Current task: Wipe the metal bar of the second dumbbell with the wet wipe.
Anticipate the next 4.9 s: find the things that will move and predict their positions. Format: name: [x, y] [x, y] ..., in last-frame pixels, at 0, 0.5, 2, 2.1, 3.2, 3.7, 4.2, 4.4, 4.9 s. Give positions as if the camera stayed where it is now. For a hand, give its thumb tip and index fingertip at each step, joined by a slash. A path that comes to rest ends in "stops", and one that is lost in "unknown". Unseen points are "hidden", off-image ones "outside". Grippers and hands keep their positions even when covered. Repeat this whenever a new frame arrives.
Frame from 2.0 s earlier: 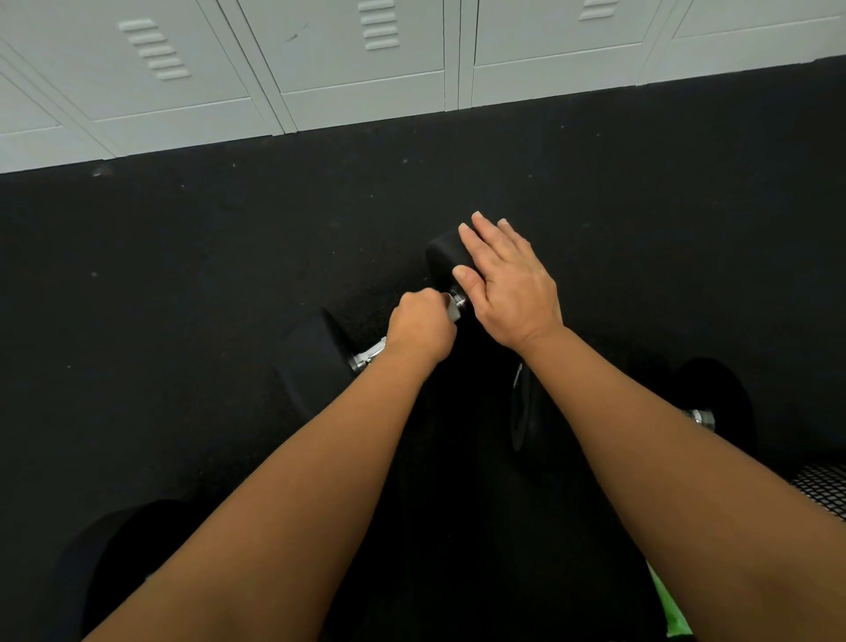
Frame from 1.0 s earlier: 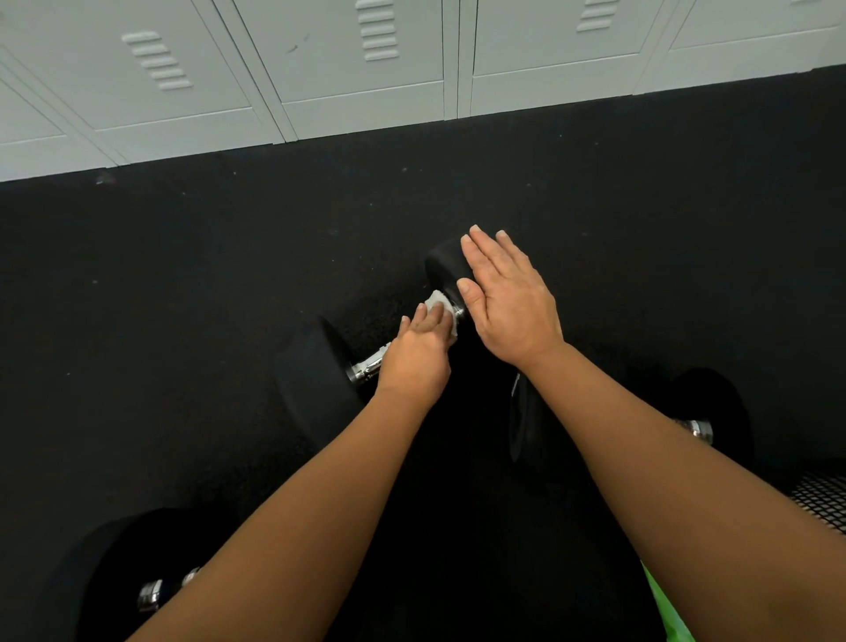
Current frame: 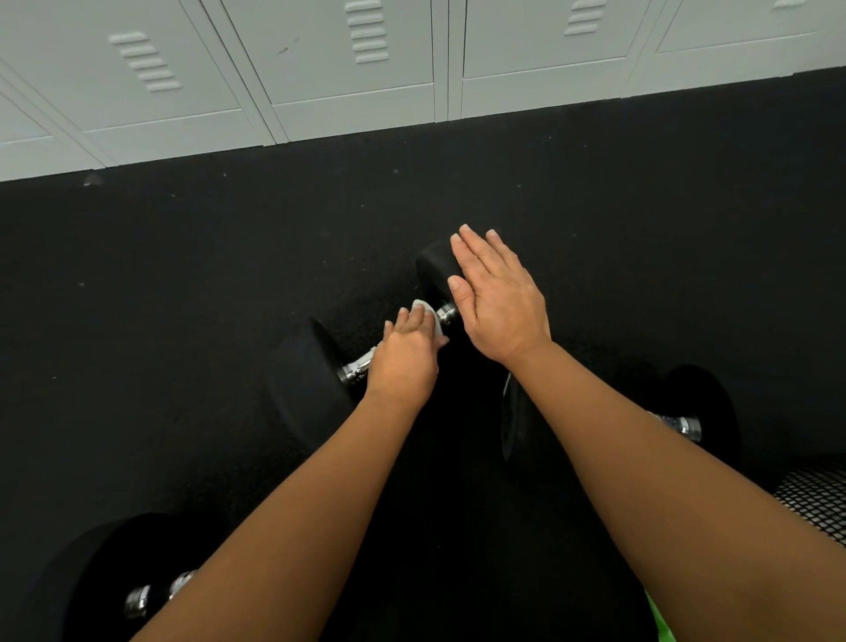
white wet wipe: [427, 319] [426, 320] [441, 319] [440, 319] [444, 325] [442, 330] [433, 326] [446, 363] [417, 361]
left hand: [440, 333]/[426, 303] [435, 329]/[427, 316] [444, 319]/[438, 310] [441, 326]/[435, 314] [432, 343]/[430, 300] [425, 342]/[424, 296] [436, 358]/[448, 317] [437, 377]/[457, 352] [415, 348]/[419, 346]
right hand: [456, 273]/[459, 237] [456, 272]/[458, 236] [456, 271]/[458, 236] [457, 271]/[459, 236] [457, 271]/[459, 238] [457, 272]/[457, 240] [454, 273]/[456, 238] [452, 276]/[455, 238] [440, 298]/[438, 301]

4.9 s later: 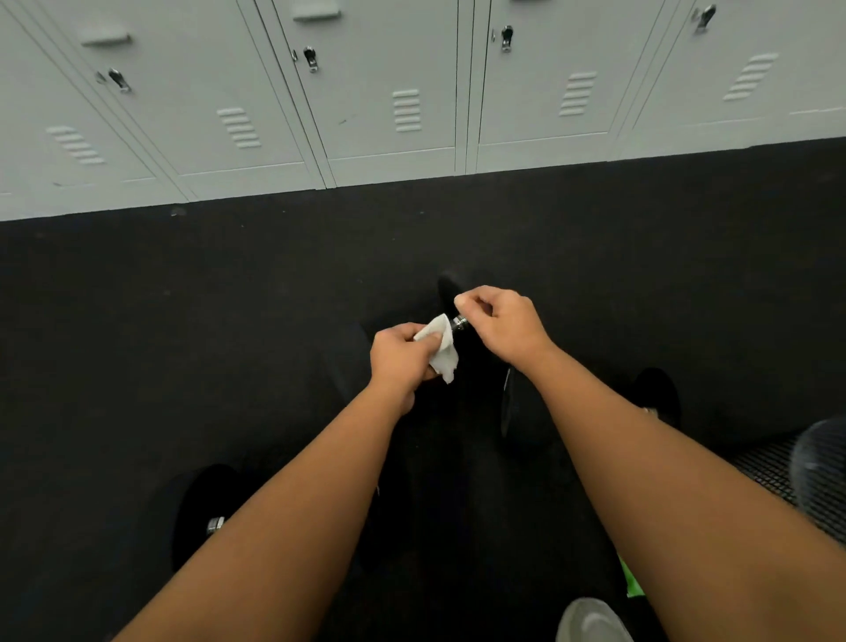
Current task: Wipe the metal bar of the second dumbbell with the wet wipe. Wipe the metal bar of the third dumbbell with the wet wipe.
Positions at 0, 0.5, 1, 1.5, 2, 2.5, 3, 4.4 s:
white wet wipe: [440, 345] [462, 349] [537, 391] [585, 385] [610, 391] [605, 367] [571, 390] [569, 397]
left hand: [439, 336]/[442, 335] [441, 341]/[448, 343] [486, 347]/[499, 344] [551, 342]/[551, 357] [541, 364]/[548, 362] [554, 358]/[552, 355] [542, 367]/[546, 352] [541, 368]/[545, 351]
right hand: [459, 299]/[457, 303] [458, 356]/[463, 309] [565, 398]/[549, 367] [594, 387]/[583, 361] [629, 387]/[613, 362] [618, 356]/[608, 352] [560, 411]/[554, 395] [564, 416]/[557, 390]

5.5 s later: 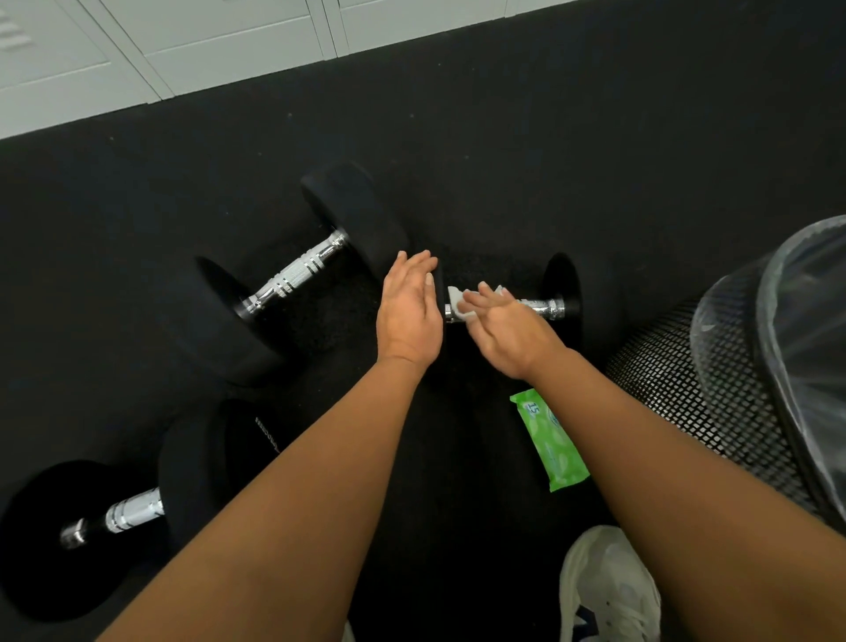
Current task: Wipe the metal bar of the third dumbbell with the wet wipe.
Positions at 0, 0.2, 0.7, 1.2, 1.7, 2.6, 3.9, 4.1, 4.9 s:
right hand: [469, 312]/[460, 305] [455, 311]/[447, 299] [470, 309]/[461, 305] [475, 295]/[476, 310] [461, 291]/[468, 311] [463, 348]/[459, 320] [473, 349]/[462, 320] [474, 353]/[470, 324] [464, 326]/[461, 303]

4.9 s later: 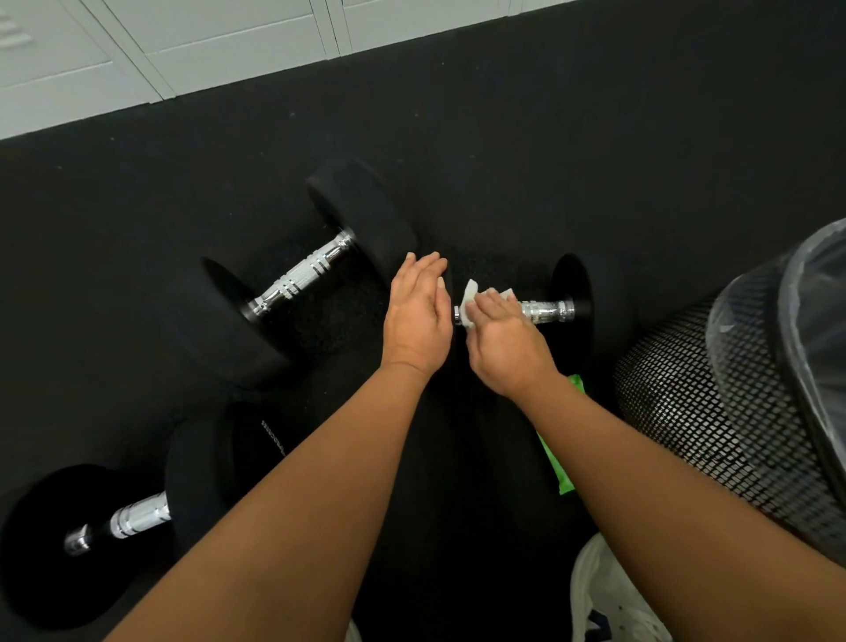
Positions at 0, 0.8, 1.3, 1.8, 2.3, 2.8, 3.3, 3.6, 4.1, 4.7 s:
white wet wipe: [476, 302] [476, 306] [488, 314] [489, 314] [502, 334] [535, 295] [535, 274] [545, 287] [510, 263] [544, 299]
left hand: [436, 280]/[440, 259] [437, 282]/[440, 259] [438, 281]/[443, 258] [438, 280]/[441, 257] [441, 279]/[446, 258] [510, 284]/[520, 252] [507, 271]/[514, 247] [506, 270]/[523, 262] [513, 266]/[506, 270] [535, 318]/[551, 289]
right hand: [473, 328]/[470, 304] [486, 331]/[479, 315] [501, 358]/[486, 317] [506, 360]/[487, 316] [504, 312]/[494, 339] [555, 246]/[526, 272] [553, 288]/[548, 271] [581, 282]/[570, 280] [605, 259]/[596, 242] [607, 259]/[595, 257]

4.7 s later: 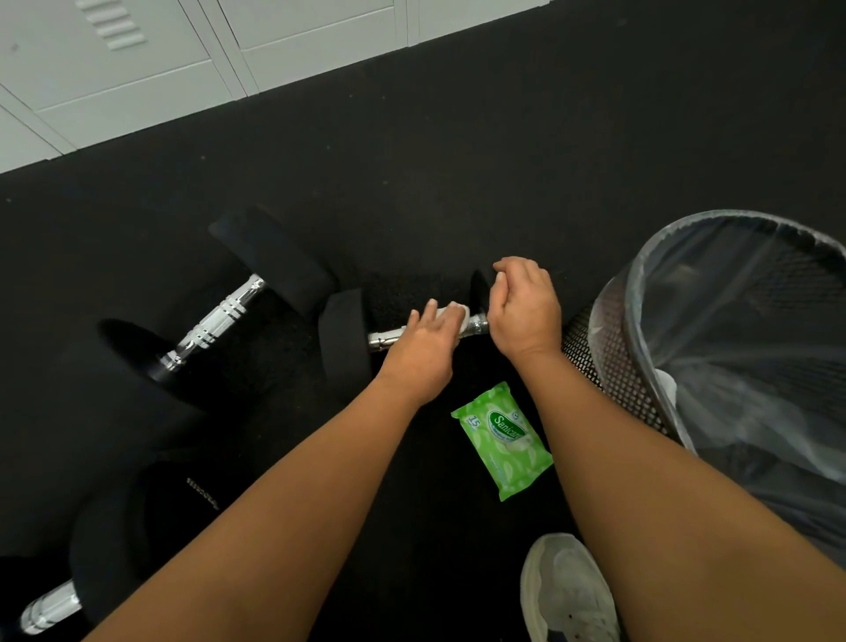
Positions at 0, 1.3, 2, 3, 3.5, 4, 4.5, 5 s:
left hand: [449, 336]/[462, 306] [450, 346]/[464, 306] [468, 307]/[461, 314] [469, 326]/[476, 313] [463, 350]/[482, 305] [462, 348]/[484, 307] [462, 363]/[479, 320] [462, 373]/[474, 335]

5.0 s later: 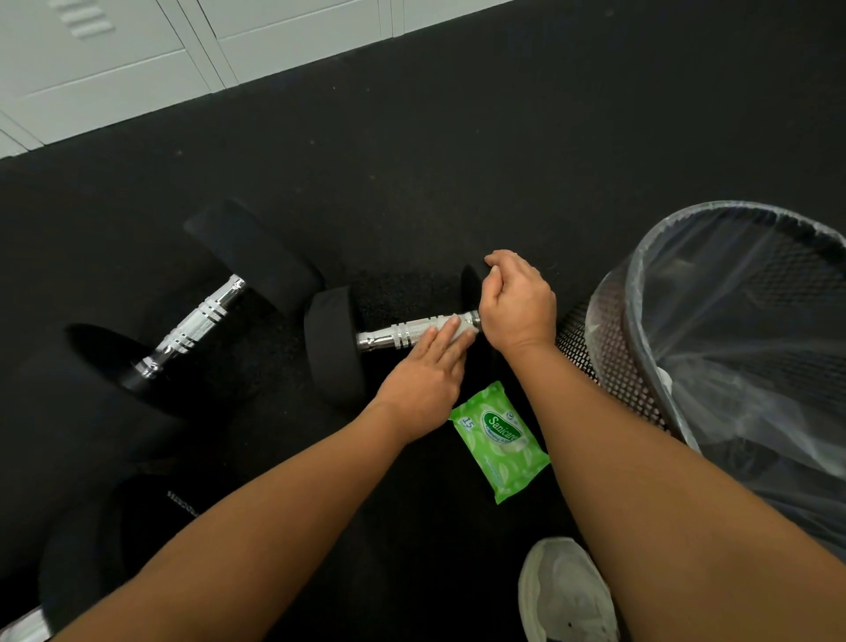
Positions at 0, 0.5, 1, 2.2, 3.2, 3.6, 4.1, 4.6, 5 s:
white wet wipe: [447, 327] [441, 329] [457, 317] [476, 336] [478, 338] hidden hidden hidden hidden
left hand: [455, 374]/[466, 334] [452, 377]/[458, 343] [451, 357]/[468, 311] [467, 347]/[475, 330] [468, 354]/[474, 338] [474, 349]/[475, 337] [475, 348]/[475, 336] [470, 360]/[477, 339] [465, 343]/[468, 335]
right hand: [495, 269]/[487, 261] [496, 269]/[487, 259] [498, 271]/[489, 262] [508, 311]/[505, 292] [509, 319]/[506, 300] stops

